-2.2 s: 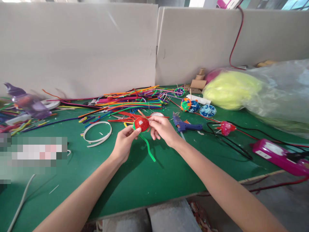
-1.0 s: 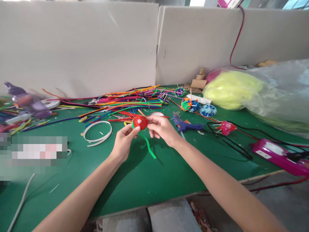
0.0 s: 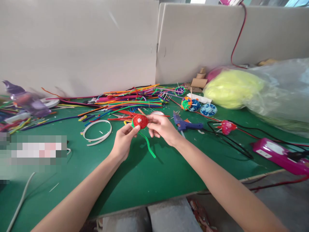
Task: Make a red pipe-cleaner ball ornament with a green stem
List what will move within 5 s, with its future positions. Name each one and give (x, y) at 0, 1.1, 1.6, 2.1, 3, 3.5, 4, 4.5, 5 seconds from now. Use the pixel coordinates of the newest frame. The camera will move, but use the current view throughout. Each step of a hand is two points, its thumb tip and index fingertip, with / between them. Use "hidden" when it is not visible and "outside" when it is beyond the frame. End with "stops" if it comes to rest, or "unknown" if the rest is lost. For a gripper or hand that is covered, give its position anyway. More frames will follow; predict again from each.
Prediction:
right hand: (147, 125)/(142, 121) (147, 125)/(143, 121) (147, 125)/(143, 121) (147, 125)/(142, 122) (145, 128)/(142, 122) (144, 128)/(142, 122) (142, 129)/(141, 122) stops

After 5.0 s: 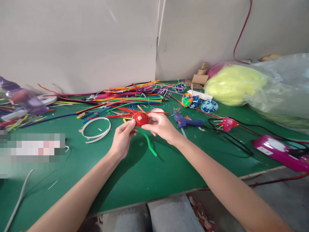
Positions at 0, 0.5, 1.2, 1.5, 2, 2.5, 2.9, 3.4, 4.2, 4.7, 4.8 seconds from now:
right hand: (141, 126)/(141, 121) (141, 127)/(141, 123) (141, 127)/(141, 124) (141, 127)/(141, 123) (141, 127)/(140, 125) (140, 127)/(140, 124) (141, 127)/(139, 121) (139, 126)/(141, 124) (145, 117)/(148, 122) (146, 117)/(147, 120) (148, 116)/(149, 118)

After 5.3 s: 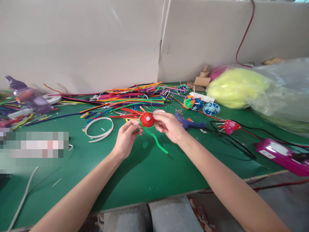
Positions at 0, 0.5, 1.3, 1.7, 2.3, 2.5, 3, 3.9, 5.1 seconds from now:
left hand: (140, 122)/(140, 127) (145, 125)/(138, 128) (142, 124)/(145, 126) (145, 125)/(144, 128) (145, 128)/(141, 131) (144, 127)/(141, 130) (143, 128)/(140, 129) (143, 125)/(139, 130) (142, 125)/(140, 125)

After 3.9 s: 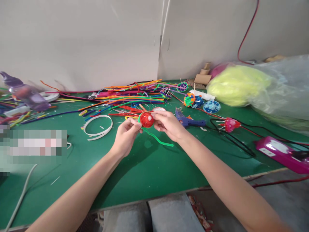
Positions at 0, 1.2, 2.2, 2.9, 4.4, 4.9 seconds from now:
left hand: (142, 123)/(138, 128) (142, 123)/(140, 123) (146, 128)/(145, 127) (145, 128)/(141, 127) (147, 128)/(146, 126) (153, 134)/(151, 130)

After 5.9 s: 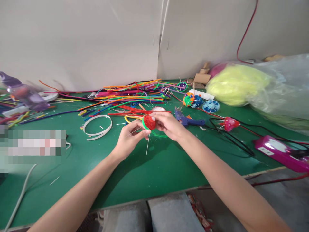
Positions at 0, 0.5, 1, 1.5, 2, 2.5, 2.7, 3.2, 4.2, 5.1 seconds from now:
red woven pipe-cleaner ball with green stem: (149, 122) (148, 118) (146, 117) (146, 117) (145, 117) (143, 118) (143, 117) (145, 118) (141, 121) (144, 119)
left hand: (152, 132)/(147, 132) (146, 124)/(143, 128) (140, 121)/(138, 124) (137, 118)/(140, 123) (139, 119)/(140, 124) (139, 120)/(141, 122) (140, 120)/(139, 124) (141, 122)/(141, 123) (137, 127)/(137, 127) (143, 121)/(144, 123)

